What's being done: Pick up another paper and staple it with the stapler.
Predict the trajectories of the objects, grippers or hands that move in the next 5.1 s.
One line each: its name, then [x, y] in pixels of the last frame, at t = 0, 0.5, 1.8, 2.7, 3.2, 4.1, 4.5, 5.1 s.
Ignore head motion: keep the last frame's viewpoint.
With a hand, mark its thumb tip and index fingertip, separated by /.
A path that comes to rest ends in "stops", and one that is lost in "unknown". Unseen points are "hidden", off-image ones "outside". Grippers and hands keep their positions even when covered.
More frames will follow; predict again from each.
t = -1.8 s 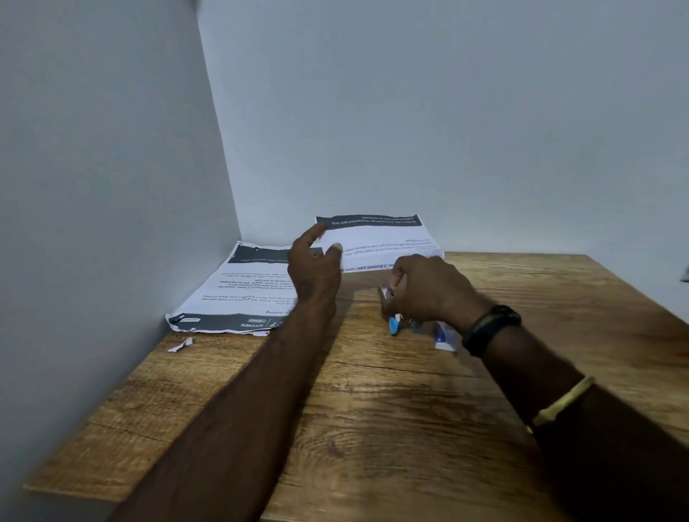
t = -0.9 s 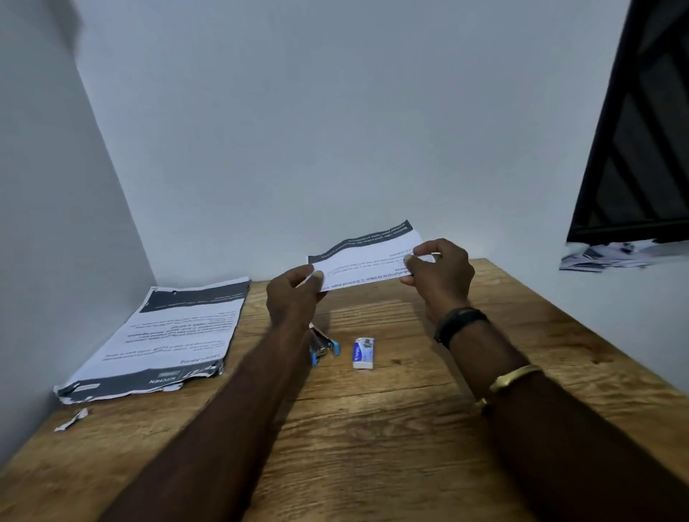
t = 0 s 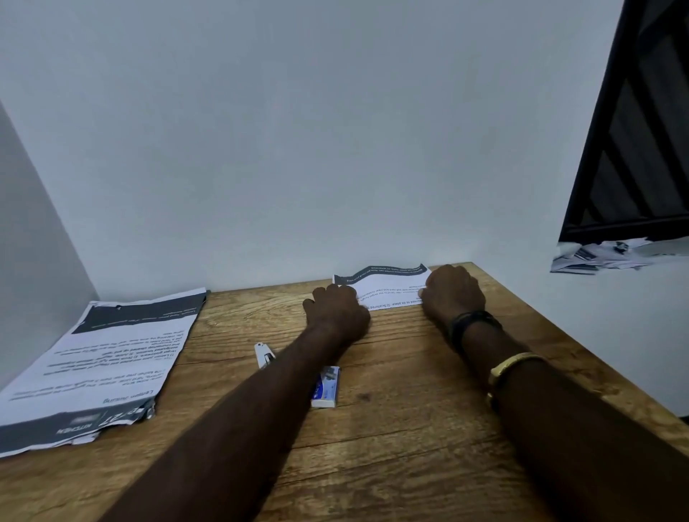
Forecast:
printed paper marked 727: [105, 364] [105, 364] [146, 353] [161, 333] [177, 335] [212, 301] [227, 308] [265, 329]
silver and blue stapler: [266, 356] [266, 356] [266, 356] [266, 356] [266, 356] [266, 356] [265, 380] [242, 284]
left hand: [360, 306]/[351, 295] [351, 281]/[346, 274] [107, 342]/[111, 332] [58, 333]/[61, 323] [69, 330]/[76, 305] [132, 334]/[132, 296] [143, 343]/[146, 301] [184, 338]/[186, 292]
right hand: [423, 289]/[432, 284] [409, 271]/[409, 266] [177, 325]/[192, 317] [191, 309]/[195, 294] [211, 291]/[208, 285] [271, 308]/[267, 315] [234, 389]/[278, 369] [237, 300]/[241, 289]

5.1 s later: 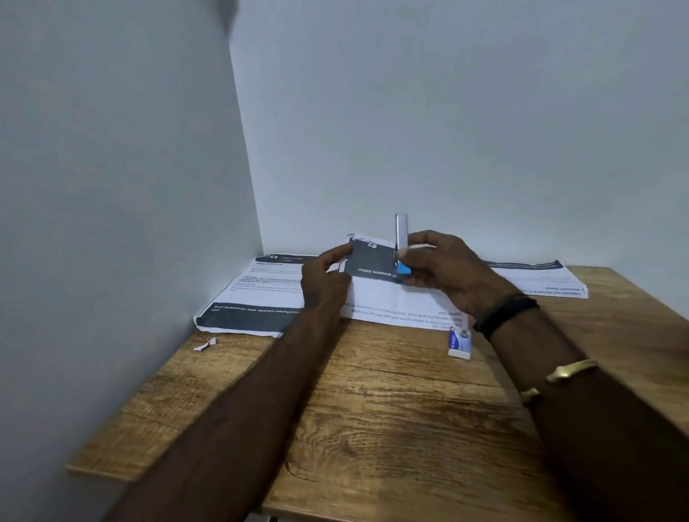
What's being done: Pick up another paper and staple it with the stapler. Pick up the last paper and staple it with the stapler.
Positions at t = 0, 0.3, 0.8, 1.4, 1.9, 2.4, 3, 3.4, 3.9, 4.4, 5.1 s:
printed paper marked 727: [396, 291] [410, 298] [415, 303] [391, 274] [365, 259] [384, 262] [486, 237] [509, 270] [509, 273] [522, 274] [522, 274]
silver and blue stapler: [402, 244] [393, 217] [380, 223] [392, 225] [405, 318] [419, 319] stops
left hand: [343, 282]/[347, 247] [359, 283]/[368, 253] [362, 279]/[369, 250] [349, 270]/[339, 244] [351, 263]/[330, 245] [367, 271]/[343, 254] [439, 263]/[432, 236] [467, 274]/[466, 259] [485, 289]/[472, 287] [471, 248]/[470, 250] [291, 281]/[275, 269]
right hand: [397, 256]/[397, 249] [389, 231]/[390, 216] [380, 236]/[378, 222] [384, 234]/[396, 231] [396, 321]/[420, 309] [443, 269]/[447, 266] [539, 250]/[550, 238] [570, 283]/[571, 270] [574, 285]/[581, 285] [501, 253]/[498, 241] [333, 287]/[337, 277]

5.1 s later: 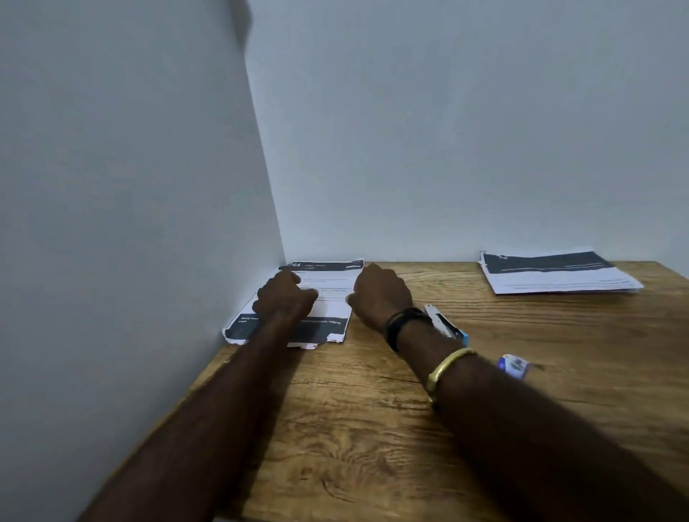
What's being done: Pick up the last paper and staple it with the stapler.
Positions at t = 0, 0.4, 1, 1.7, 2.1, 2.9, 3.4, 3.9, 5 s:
printed paper marked 2764: [317, 298] [309, 299] [340, 288] [389, 273] [402, 270] [398, 290] [403, 282] [410, 286] [453, 314]
silver and blue stapler: [446, 325] [446, 325] [446, 325] [446, 325] [446, 325] [446, 325] [448, 333] [425, 272] [442, 241]
left hand: [315, 291]/[298, 279] [305, 296]/[286, 291] [307, 277]/[300, 269] [340, 267]/[337, 257] [341, 237]/[338, 228] [362, 288]/[358, 271] [358, 292]/[353, 257] [371, 291]/[364, 253] [402, 285]/[420, 261]
right hand: [357, 295]/[361, 284] [351, 293]/[356, 282] [390, 269]/[366, 264] [437, 262]/[437, 251] [453, 234]/[450, 230] [460, 294]/[462, 307] [431, 338]/[449, 330] [422, 272]/[423, 277] [433, 258]/[431, 240]

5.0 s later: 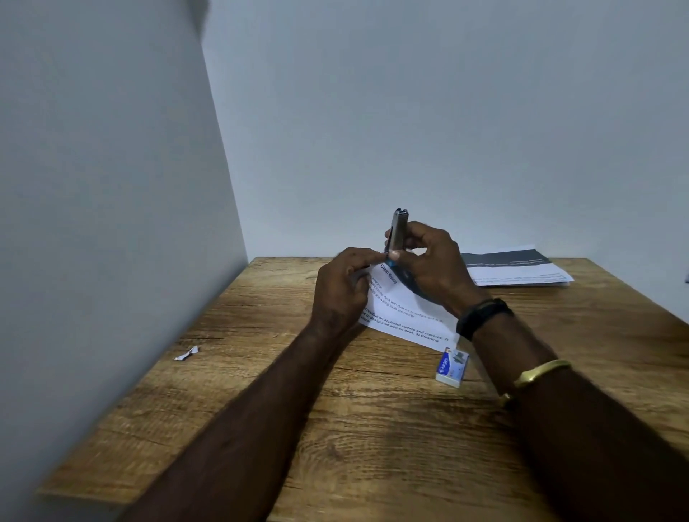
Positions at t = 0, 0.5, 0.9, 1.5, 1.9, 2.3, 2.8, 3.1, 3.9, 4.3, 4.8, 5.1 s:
printed paper marked 2764: [407, 307] [408, 309] [405, 305] [361, 257] [366, 260] [397, 252] [450, 251] [495, 247] [502, 266] [504, 264] [514, 270] [514, 270]
silver and blue stapler: [397, 237] [402, 238] [410, 224] [398, 306] [399, 318] [406, 311] [406, 311] [406, 311] [406, 311] [406, 311] [406, 311] [415, 332]
left hand: [359, 279]/[377, 256] [360, 280]/[377, 256] [359, 279]/[373, 259] [348, 266]/[322, 239] [352, 270]/[328, 249] [361, 280]/[344, 259] [408, 275]/[399, 263] [456, 267]/[439, 253] [458, 278]/[449, 274] [452, 266]/[445, 259] [423, 288]/[421, 287] [428, 310]/[409, 302]
right hand: [389, 253]/[388, 236] [393, 251]/[394, 242] [399, 239]/[405, 231] [389, 318]/[411, 302] [379, 317]/[412, 304] [450, 248]/[461, 245] [499, 269]/[496, 249] [544, 267]/[540, 251] [545, 278]/[551, 275] [549, 272]/[556, 260] [456, 295]/[451, 300] [434, 333]/[455, 330]

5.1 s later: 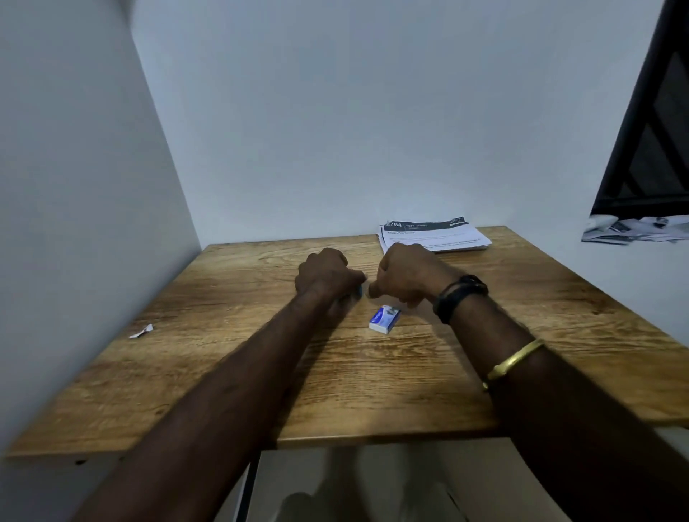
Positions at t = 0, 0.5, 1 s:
small blue and white staple box: [384, 319] [379, 304] hidden
right hand: [367, 292]/[385, 288] [365, 289]/[376, 279] [366, 271]/[365, 266]

